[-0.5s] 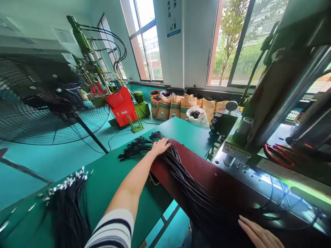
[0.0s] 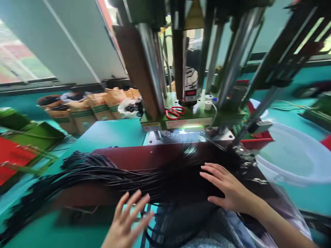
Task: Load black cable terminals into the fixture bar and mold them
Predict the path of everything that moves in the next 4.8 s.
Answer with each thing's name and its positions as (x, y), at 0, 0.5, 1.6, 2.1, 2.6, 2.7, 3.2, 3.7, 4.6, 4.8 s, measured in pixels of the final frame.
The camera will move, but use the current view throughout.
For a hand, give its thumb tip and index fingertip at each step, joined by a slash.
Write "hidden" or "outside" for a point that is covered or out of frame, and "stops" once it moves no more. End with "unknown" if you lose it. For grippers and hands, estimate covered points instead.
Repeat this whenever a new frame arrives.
large bundle of black cables: (153, 182) (170, 183) (168, 170) (160, 172) stops
small bunch of black cables with metal terminals: hidden hidden (161, 196) (167, 206) (181, 215) (182, 219) (221, 218) (212, 214) (210, 223) (214, 226)
left hand: (148, 246)/(153, 211) (171, 197)/(170, 174) (184, 187)/(185, 177) (180, 198)/(179, 202) (181, 217)/(175, 219) (180, 222)/(173, 223) (256, 227)/(250, 212) (240, 199)/(235, 203) (245, 192)/(240, 196) (246, 193)/(245, 189)
right hand: (210, 196)/(200, 175) (226, 200)/(213, 165) (247, 174)/(244, 159) (229, 205)/(221, 193) (247, 173)/(239, 163) (249, 173)/(244, 164) (253, 193)/(238, 181) (278, 165)/(258, 154) (240, 178)/(229, 180) (235, 177)/(221, 173)

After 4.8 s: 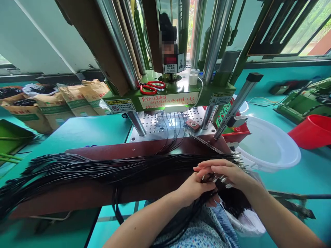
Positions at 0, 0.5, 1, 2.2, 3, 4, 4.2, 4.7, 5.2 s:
small bunch of black cables with metal terminals: (189, 217) (192, 221) (177, 216) (180, 219) (179, 215) stops
slotted metal fixture bar: (206, 144) (206, 144) (204, 142) (202, 155) (200, 154) (197, 153) (197, 153) (192, 156) (194, 156)
left hand: (219, 183)/(221, 179) (219, 183)/(220, 188) (193, 165)/(190, 168) (206, 168)/(200, 172) (199, 161)/(193, 166) (188, 156)/(187, 162) (193, 157)/(189, 164) (196, 160)/(191, 168) (184, 155)/(181, 160)
right hand: (211, 169)/(199, 166) (201, 184)/(187, 172) (218, 153)/(216, 149) (211, 165)/(205, 157) (210, 167)/(205, 159) (209, 168)/(204, 160) (209, 169)/(204, 161) (205, 172)/(200, 162) (206, 169)/(202, 162)

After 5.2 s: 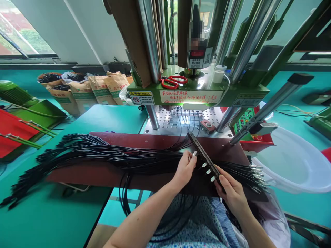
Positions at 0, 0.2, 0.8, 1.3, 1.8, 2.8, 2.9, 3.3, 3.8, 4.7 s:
small bunch of black cables with metal terminals: (184, 214) (183, 213) (182, 213) (182, 215) (179, 212) (176, 210) (176, 210) (175, 209) (173, 211) (179, 211)
slotted metal fixture bar: (206, 158) (204, 159) (202, 159) (202, 161) (201, 160) (199, 161) (199, 161) (197, 161) (196, 163) (204, 157)
left hand: (196, 156)/(192, 160) (202, 158)/(197, 162) (201, 159)/(193, 158) (191, 151)/(187, 154) (193, 157)/(188, 165) (185, 153)/(181, 157) (187, 153)/(181, 158) (189, 153)/(181, 160) (189, 154)/(180, 159) (199, 160)/(194, 165)
right hand: (219, 175)/(214, 166) (218, 176)/(213, 167) (216, 177)/(211, 168) (217, 176)/(211, 168) (218, 177)/(212, 169) (216, 177)/(212, 170) (216, 177)/(211, 170) (216, 177)/(211, 170) (212, 182)/(208, 170) (219, 177)/(213, 166)

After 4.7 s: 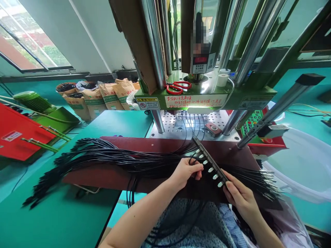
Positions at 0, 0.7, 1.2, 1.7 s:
small bunch of black cables with metal terminals: (186, 217) (204, 172) hidden hidden
slotted metal fixture bar: (211, 161) (223, 153) (225, 157) (228, 161)
small bunch of black cables with molded ends: (191, 132) (194, 136) (192, 138) (193, 141)
left hand: (205, 165)/(201, 169) (191, 133)/(187, 129) (192, 136)/(191, 131) (193, 135)/(191, 132)
right hand: (227, 182)/(220, 171) (232, 161)/(232, 160) unknown

